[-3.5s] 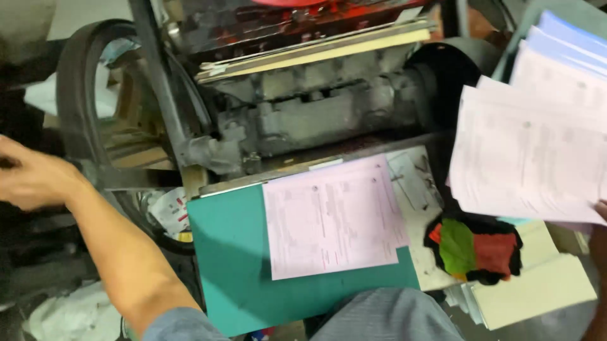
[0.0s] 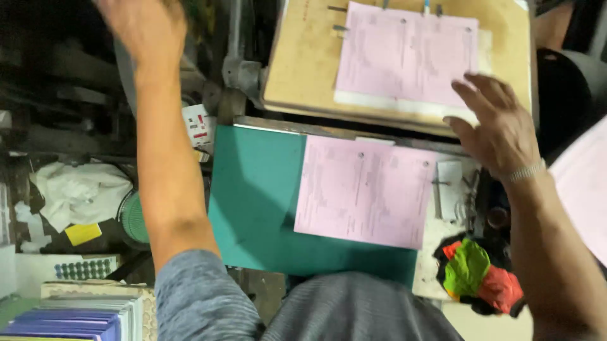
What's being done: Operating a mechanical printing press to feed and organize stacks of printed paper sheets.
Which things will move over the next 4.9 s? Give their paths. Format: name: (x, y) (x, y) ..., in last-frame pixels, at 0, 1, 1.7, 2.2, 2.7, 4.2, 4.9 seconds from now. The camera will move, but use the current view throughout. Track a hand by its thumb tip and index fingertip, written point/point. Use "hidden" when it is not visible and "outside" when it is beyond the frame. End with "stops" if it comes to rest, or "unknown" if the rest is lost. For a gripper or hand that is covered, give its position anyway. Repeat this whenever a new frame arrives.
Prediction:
pink printed sheet: (408, 55) hidden (373, 178) (360, 223) (402, 295) (402, 295) hidden
pink printed sheet: (586, 180) (576, 221) (417, 54) (403, 41) hidden (344, 200) (368, 217)
pink printed sheet: hidden outside outside outside outside (408, 42) (399, 80)
left hand: (158, 14)/outside (456, 219)/(471, 217) (327, 191)/(334, 179) (330, 254)/(303, 207) (435, 241)/(446, 212) (324, 249)/(301, 198) (437, 237)/(452, 199)
right hand: (449, 118)/(455, 90) (571, 276)/(560, 266) (481, 92)/(474, 85) (467, 163)/(486, 130) (574, 237)/(574, 225) (473, 157)/(490, 131) (565, 225)/(567, 217)

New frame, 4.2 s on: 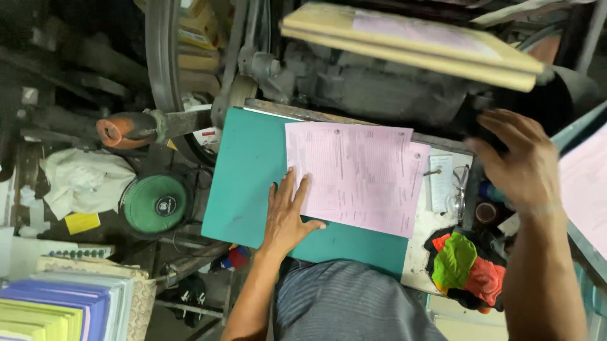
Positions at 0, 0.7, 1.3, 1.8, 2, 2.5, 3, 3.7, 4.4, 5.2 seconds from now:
pink printed sheet: (349, 172) (373, 178) (373, 178) hidden hidden hidden hidden hidden hidden hidden
pink printed sheet: (419, 33) (407, 70) (399, 94) (371, 171) (367, 172) (358, 177) (358, 177) (358, 177) hidden hidden
pink printed sheet: (586, 185) (595, 171) (462, 79) (424, 42) (419, 32) (419, 32) (419, 32) (389, 156) (451, 244) (451, 244)
pink printed sheet: hidden hidden outside outside outside (587, 159) (599, 185) (590, 192) outside outside
left hand: (324, 226)/(306, 175) (432, 212)/(449, 172) (373, 113)/(383, 92) (323, 210)/(327, 182) (330, 230)/(322, 178) (337, 221)/(317, 169) (567, 226)/outside (331, 190)/(340, 176) outside (361, 207)/(365, 203)
right hand: (470, 142)/(487, 118) (548, 209)/(550, 201) (514, 134)/(510, 135) (451, 88)/(456, 64) (467, 137)/(479, 107) (559, 219)/(581, 210) (577, 251)/(590, 242) (509, 231)/(510, 223) (468, 250)/(484, 232) (394, 243)/(398, 233)

